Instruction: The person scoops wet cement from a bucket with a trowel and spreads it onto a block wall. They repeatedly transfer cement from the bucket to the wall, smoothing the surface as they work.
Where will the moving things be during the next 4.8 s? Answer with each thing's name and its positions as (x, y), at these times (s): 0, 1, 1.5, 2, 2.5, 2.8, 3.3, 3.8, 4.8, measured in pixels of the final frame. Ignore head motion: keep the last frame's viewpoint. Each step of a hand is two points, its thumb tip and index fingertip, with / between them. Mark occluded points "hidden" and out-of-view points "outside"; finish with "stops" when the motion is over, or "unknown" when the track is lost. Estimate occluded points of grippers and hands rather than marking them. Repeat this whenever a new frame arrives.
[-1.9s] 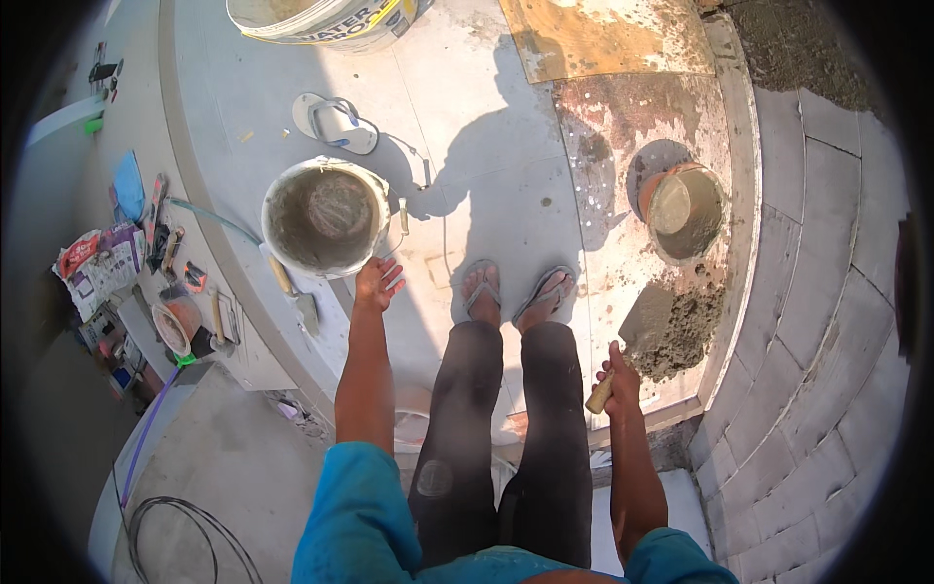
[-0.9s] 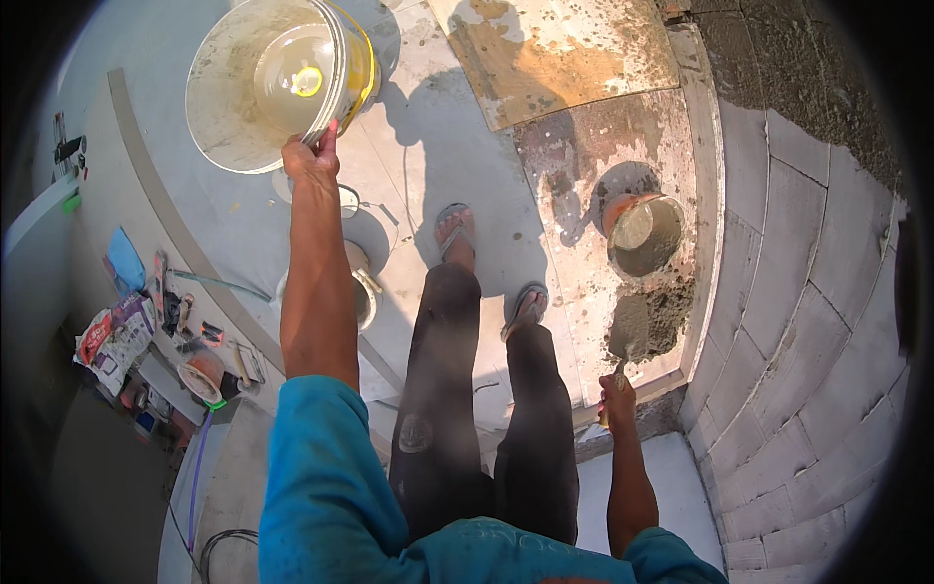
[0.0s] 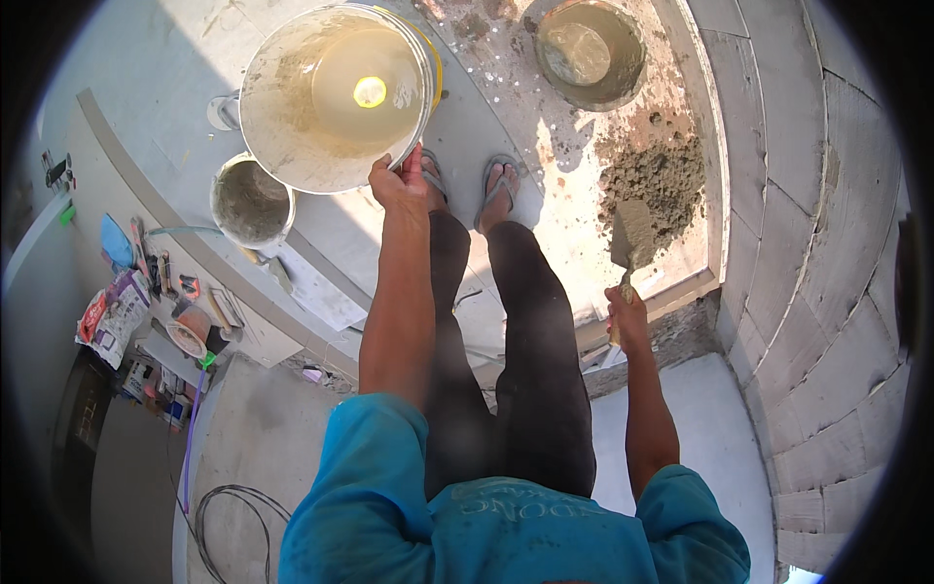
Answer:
wooden-handled cement trowel: (629, 266) (618, 299) (626, 259) (690, 238) (690, 229) (700, 262) (658, 230) (640, 268) (633, 223)
large white and yellow bucket: (341, 98) (481, 161) stops
yellow-rimmed plastic cup: (369, 92) (408, 120) (385, 97) (668, 250) (666, 231) (661, 209) (599, 166) (575, 166) (580, 173)
left hand: (383, 155)/(389, 145) (409, 136)/(402, 99) (406, 118)/(386, 70) (654, 253)/(677, 239) (674, 241)/(684, 224) (660, 218)/(669, 201) (608, 184)/(621, 165) (585, 184)/(600, 165) (585, 188)/(610, 172)
right hand: (608, 290)/(611, 292) (593, 320)/(594, 321) (602, 275)/(598, 274) (685, 226)/(678, 222) (676, 222)/(680, 218) (679, 264)/(684, 259) (635, 238)/(638, 243) (624, 283)/(617, 282) (629, 231)/(632, 230)

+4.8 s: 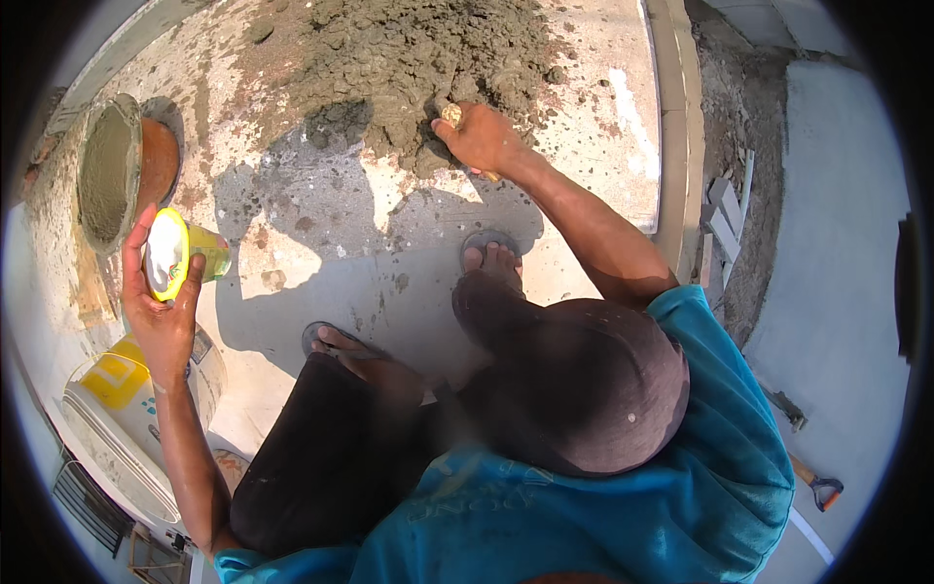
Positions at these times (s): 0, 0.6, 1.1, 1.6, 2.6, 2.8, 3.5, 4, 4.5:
wooden-handled cement trowel: (442, 99) (517, 66) (524, 135) (606, 33) outside outside outside outside (675, 92)
yellow-rimmed plastic cup: (182, 254) (244, 151) (415, 14) (66, 461) hidden hidden hidden hidden hidden
green leaf-like scrap: hidden hidden hidden (351, 28) (351, 28) (351, 28) outside outside hidden
left hand: (190, 258)/(155, 214) (262, 161)/(217, 90) (434, 35)/outside unknown
right hand: (444, 115)/(471, 103) (516, 77)/(534, 94) (524, 145)/(520, 165) (588, 62)/(592, 71) outside outside outside outside (649, 141)/(661, 151)

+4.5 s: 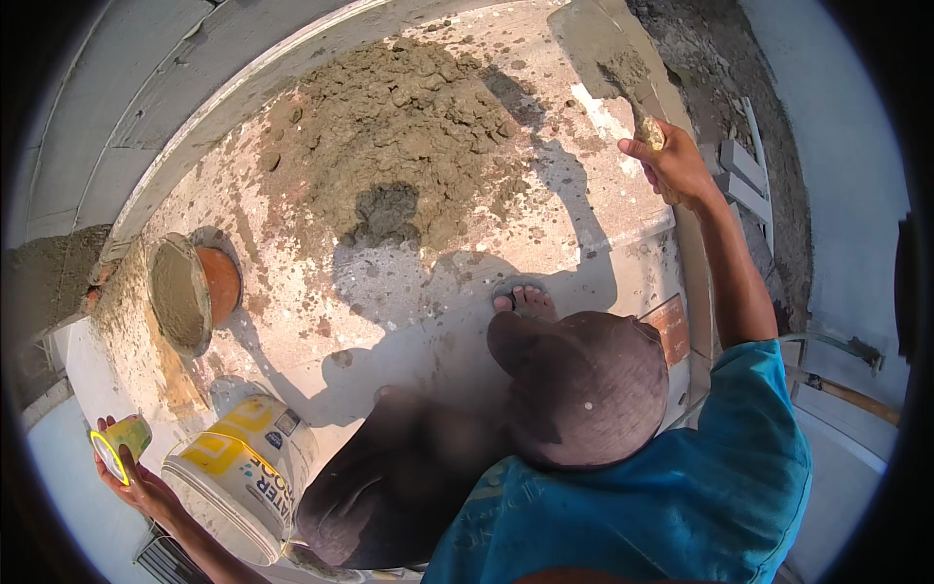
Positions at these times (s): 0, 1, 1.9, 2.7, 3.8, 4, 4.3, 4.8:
wooden-handled cement trowel: (625, 88) (454, 134) (442, 134) (457, 113) (490, 77) (437, 125) (531, 45) (421, 51)
yellow-rimmed plastic cup: (120, 444) (136, 409) hidden hidden (239, 524) (232, 540) (238, 531) (246, 553)
left hand: (116, 445)/(98, 437) (130, 405)/(115, 397) (242, 524)/(233, 523) (234, 524)/(228, 523) (259, 525)/(238, 516) (237, 545)/(227, 535) (239, 533)/(233, 532) (250, 552)/(242, 554)
right hand: (620, 146)/(638, 150) (483, 166)/(490, 142) (475, 171)/(485, 142) (455, 169)/(476, 158) (501, 101)/(515, 105) (468, 145)/(474, 125) (535, 73)/(543, 79) (465, 68)/(456, 46)

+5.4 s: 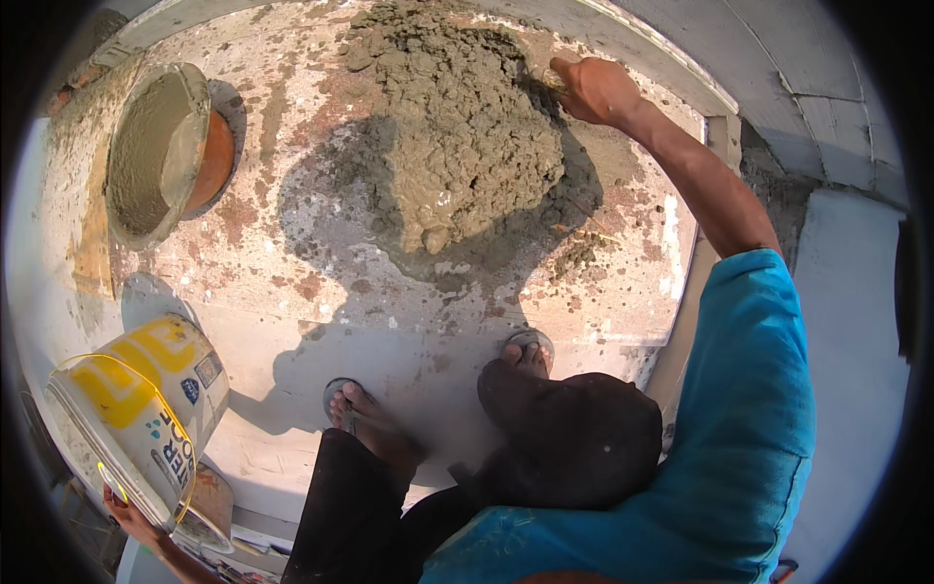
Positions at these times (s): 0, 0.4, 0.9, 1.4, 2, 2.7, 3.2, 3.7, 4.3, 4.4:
wooden-handled cement trowel: (543, 79) (576, 198) (564, 158) (640, 301) (547, 289) (648, 219) (536, 156) (480, 182) (522, 337) (509, 340)
yellow-rimmed plastic cup: (112, 483) (107, 472) (100, 459) (95, 465) (101, 466) (107, 466) (108, 467) (105, 454) hidden hidden
left hand: (121, 487)/(110, 480) (114, 478)/(105, 471) (108, 462)/(97, 459) (103, 469)/(91, 462) (106, 477)/(95, 464) (115, 474)/(103, 468) (118, 474)/(103, 467) (119, 464)/(105, 456) (115, 474)/(101, 463) (113, 472)/(100, 460)
right hand: (568, 90)/(570, 73) (572, 230)/(577, 238) (576, 198)/(595, 176) (626, 340)/(638, 336) (534, 298)/(534, 308) (616, 247)/(612, 255) (529, 213)/(550, 204) (483, 239)/(503, 217) (563, 349)/(560, 352) (547, 350)/(549, 354)

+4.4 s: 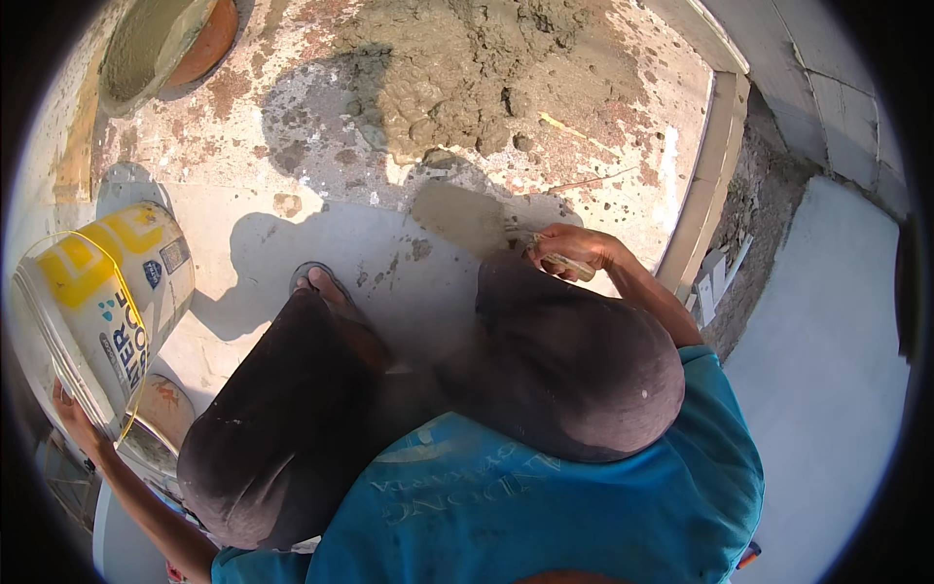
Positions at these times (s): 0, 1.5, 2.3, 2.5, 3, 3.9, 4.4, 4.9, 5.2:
wooden-handled cement trowel: (493, 231) (534, 102) (483, 169) (458, 100) (465, 136) (540, 49) (554, 78) (501, 113) (498, 36)
right hand: (534, 244)/(534, 252) (537, 144)/(551, 147) (499, 186)/(508, 161) (480, 116)/(493, 133) (500, 168)/(517, 151) (579, 94)/(588, 74) (536, 126)/(549, 109) (503, 141)/(511, 132) (546, 102)/(564, 87)

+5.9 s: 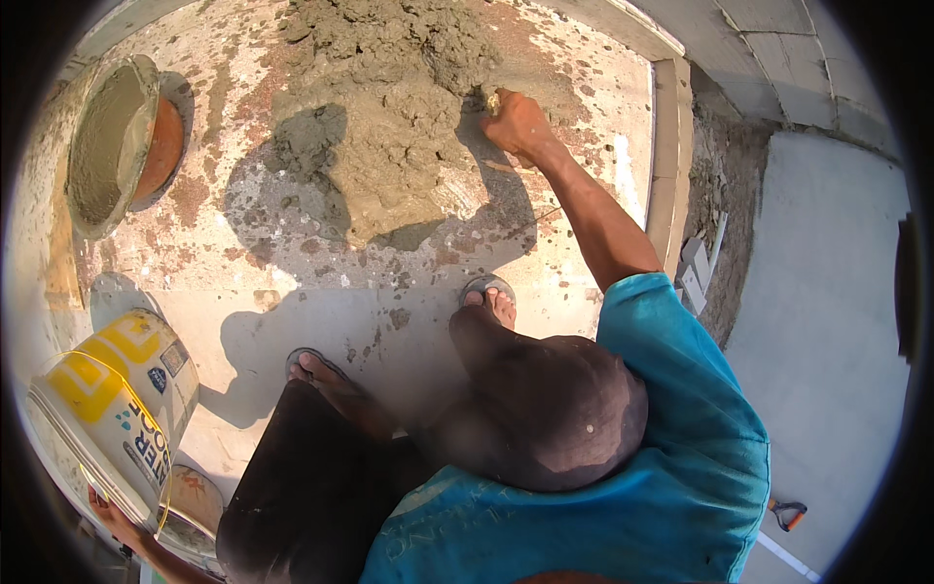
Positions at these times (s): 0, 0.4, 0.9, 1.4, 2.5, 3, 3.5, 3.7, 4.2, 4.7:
wooden-handled cement trowel: (482, 93) (506, 158) (476, 121) (428, 139) (457, 91) (448, 145) (482, 198) (460, 266) (458, 139) (386, 177)
yellow-rimmed plastic cup: (96, 486) (98, 491) hidden hidden (36, 245) (104, 496) hidden hidden hidden hidden
orange cement bucket: (123, 145) (123, 145) (123, 145) (123, 145) (123, 145) (123, 145) (123, 145) (123, 145) (115, 190) (139, 202)
left hand: (101, 491)/(93, 487) (108, 489)/(95, 483) (109, 444)/(86, 425) unknown
right hand: (494, 125)/(506, 121) (512, 186)/(513, 179) (491, 169)/(500, 146) (474, 189)/(478, 163) (489, 169)/(504, 149) (444, 185)/(453, 170) (527, 218)/(530, 190) (499, 261)/(490, 236) (479, 160)/(498, 167) (414, 184)/(429, 197)

